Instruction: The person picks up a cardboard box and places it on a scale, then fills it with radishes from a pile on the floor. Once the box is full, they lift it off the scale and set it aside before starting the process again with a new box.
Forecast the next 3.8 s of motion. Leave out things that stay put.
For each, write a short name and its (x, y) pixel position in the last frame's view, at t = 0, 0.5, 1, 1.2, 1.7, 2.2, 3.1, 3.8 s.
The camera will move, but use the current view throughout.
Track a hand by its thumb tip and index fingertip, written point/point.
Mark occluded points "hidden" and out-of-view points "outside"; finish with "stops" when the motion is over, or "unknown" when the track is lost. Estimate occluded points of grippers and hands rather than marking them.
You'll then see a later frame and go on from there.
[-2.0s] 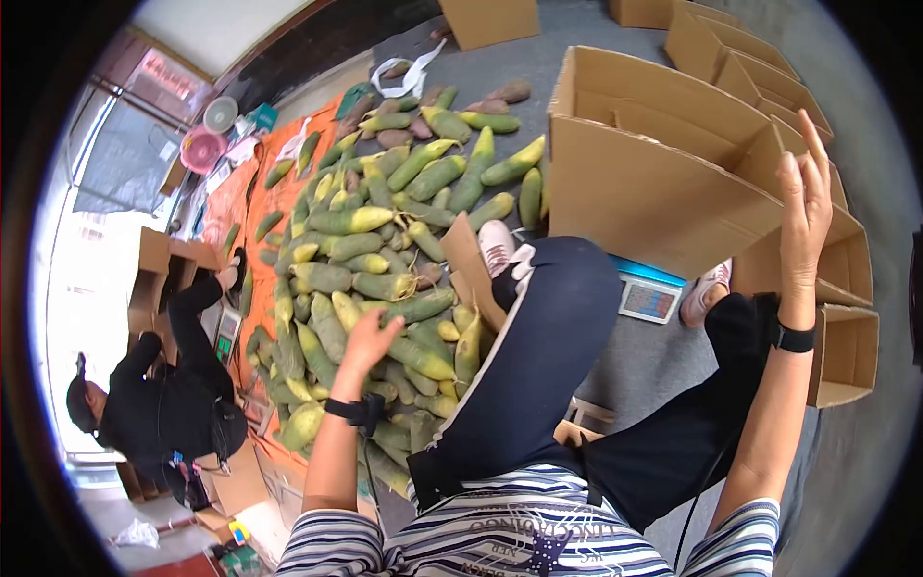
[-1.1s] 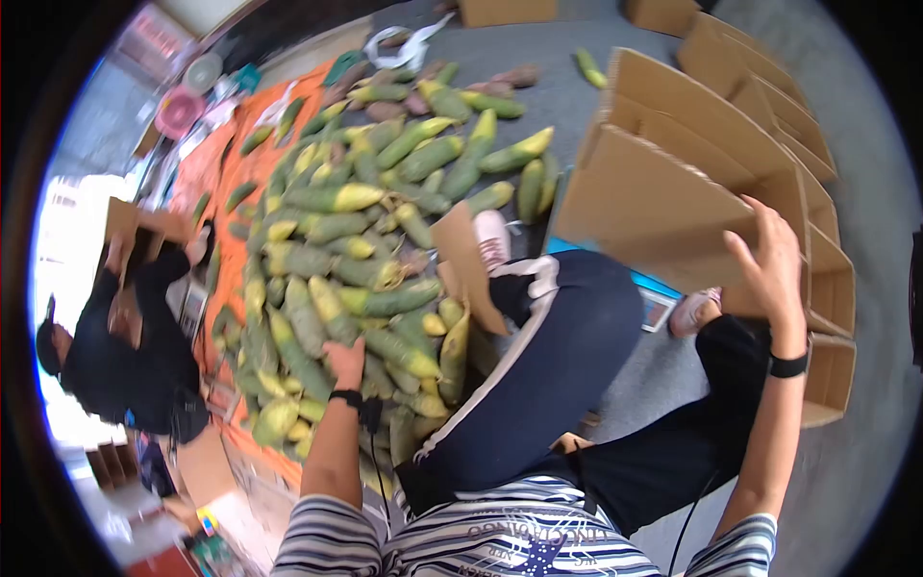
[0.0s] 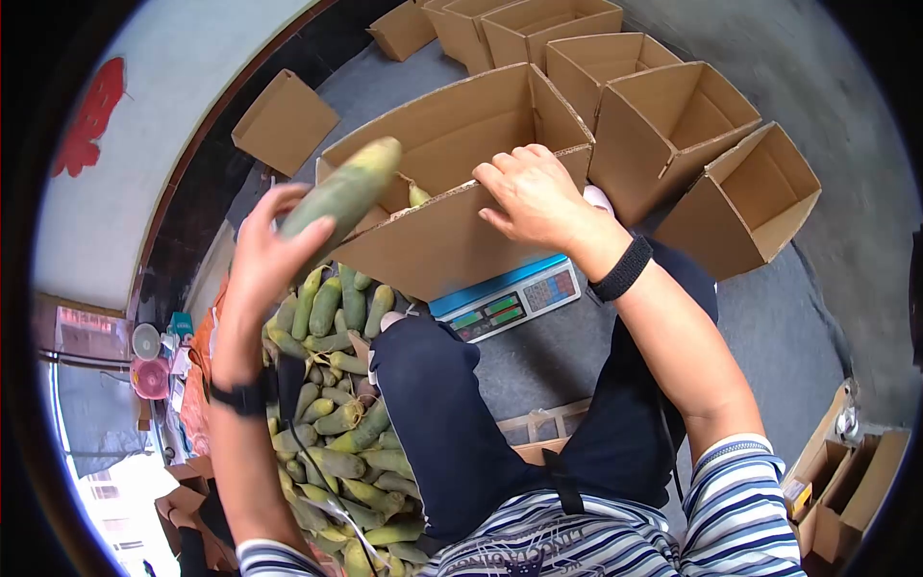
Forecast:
green radish with yellow tip: (391, 463) (391, 463) (391, 463) (396, 461) (397, 457) (229, 348) hidden hidden
left hand: (325, 224)/(308, 191) (379, 177)/(373, 165) (383, 455)/(371, 458) (387, 453)/(394, 470) (394, 447)/(396, 456) (256, 344)/(220, 340) (408, 474)/(400, 473) (357, 500)/(356, 513)

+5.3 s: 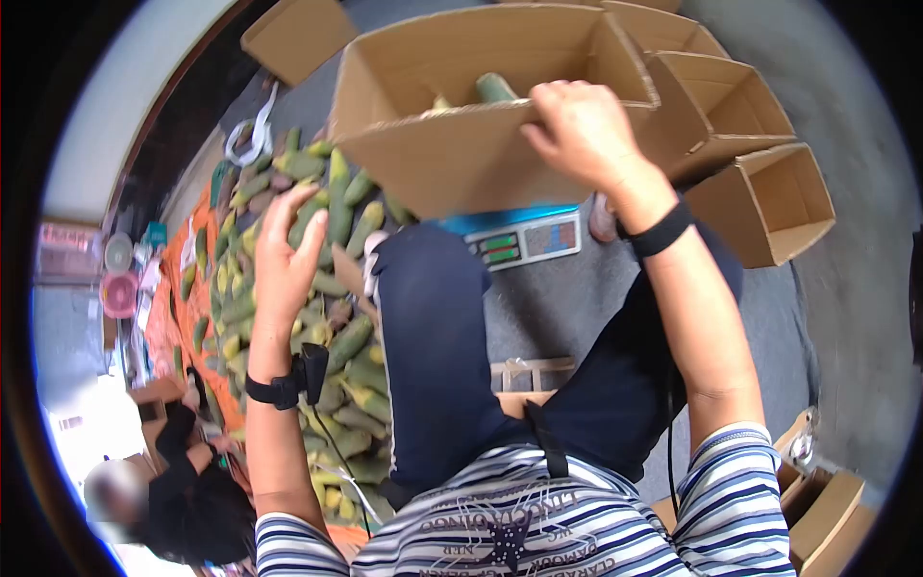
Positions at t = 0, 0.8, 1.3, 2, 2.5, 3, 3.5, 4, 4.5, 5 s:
yellowish radish with root: (399, 369) (399, 369) (386, 371) (411, 40) hidden hidden hidden hidden hidden hidden
plump pale green radish: (290, 392) (290, 392) (290, 392) (290, 392) (290, 392) (290, 392) (312, 392) (312, 366) (332, 45) (508, 97)
left hand: (323, 216)/(316, 191) (401, 377)/(382, 373) (399, 378)/(381, 369) (399, 81)/(364, 31) (368, 302)/(369, 291) (331, 369)/(307, 369) (302, 377)/(299, 393) (315, 358)/(284, 362) (374, 51)/(319, 20) (354, 288)/(348, 275)

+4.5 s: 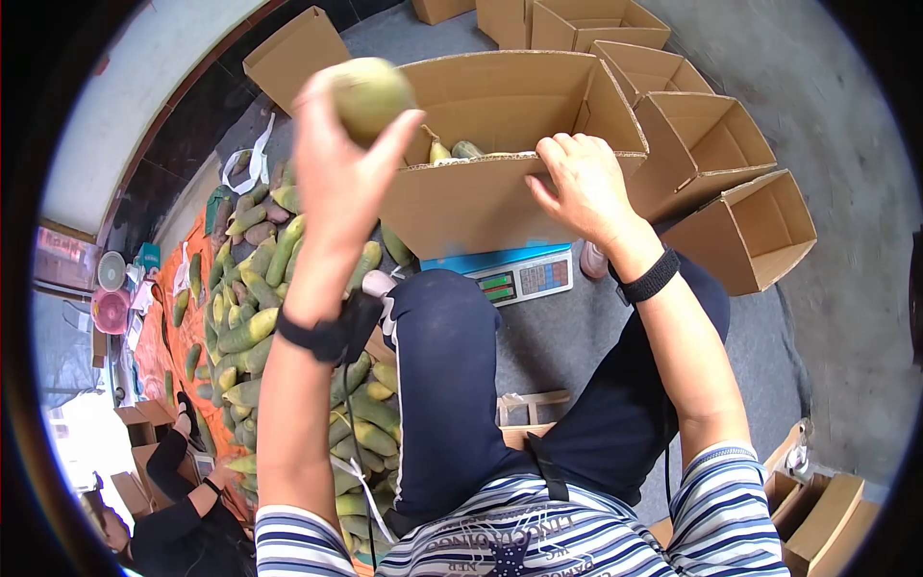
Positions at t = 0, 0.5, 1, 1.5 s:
plump pale green radish: (369, 100) (518, 152) (518, 152) hidden
left hand: (403, 106)/(351, 68) (365, 328)/(359, 316) (397, 409)/(395, 400) (396, 416)/(390, 419)
right hand: (537, 179)/(550, 161) (541, 182)/(552, 168) (533, 161)/(538, 127) (533, 166)/(536, 140)

